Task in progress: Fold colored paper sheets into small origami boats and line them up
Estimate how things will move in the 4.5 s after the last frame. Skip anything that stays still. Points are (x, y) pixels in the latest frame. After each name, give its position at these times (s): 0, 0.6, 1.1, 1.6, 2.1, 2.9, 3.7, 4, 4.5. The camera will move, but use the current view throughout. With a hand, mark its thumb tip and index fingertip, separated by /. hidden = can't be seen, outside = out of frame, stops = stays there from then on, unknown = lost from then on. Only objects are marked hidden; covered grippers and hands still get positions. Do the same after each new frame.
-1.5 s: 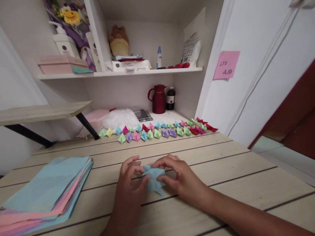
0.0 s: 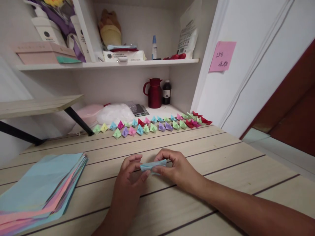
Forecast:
light blue folded origami paper: (153, 167) (152, 173) (152, 170) (152, 170) (154, 169) (150, 168) (157, 152) (156, 155) (148, 167)
left hand: (147, 170)/(147, 170) (143, 180)/(151, 176) (144, 172)/(145, 178) (144, 174)/(142, 177) (147, 180)/(161, 175) (143, 173)/(142, 163) (141, 165)/(142, 164) (148, 167)/(148, 164) (147, 168)/(150, 169)
right hand: (154, 170)/(157, 168) (162, 178)/(156, 177) (159, 170)/(160, 169) (159, 170)/(152, 156) (160, 167)/(155, 167) (156, 171)/(153, 157) (159, 150)/(164, 156) (158, 153)/(161, 157) (152, 168)/(155, 158)

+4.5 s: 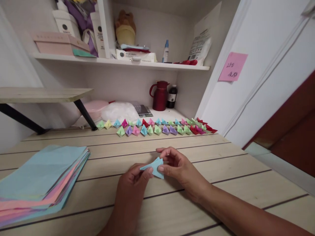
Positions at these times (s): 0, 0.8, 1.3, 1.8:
light blue folded origami paper: (155, 168) (160, 161) (160, 163) (153, 168)
right hand: (159, 169)/(162, 159) (164, 157)/(165, 160) (164, 157)/(163, 159) (159, 165)/(160, 166)

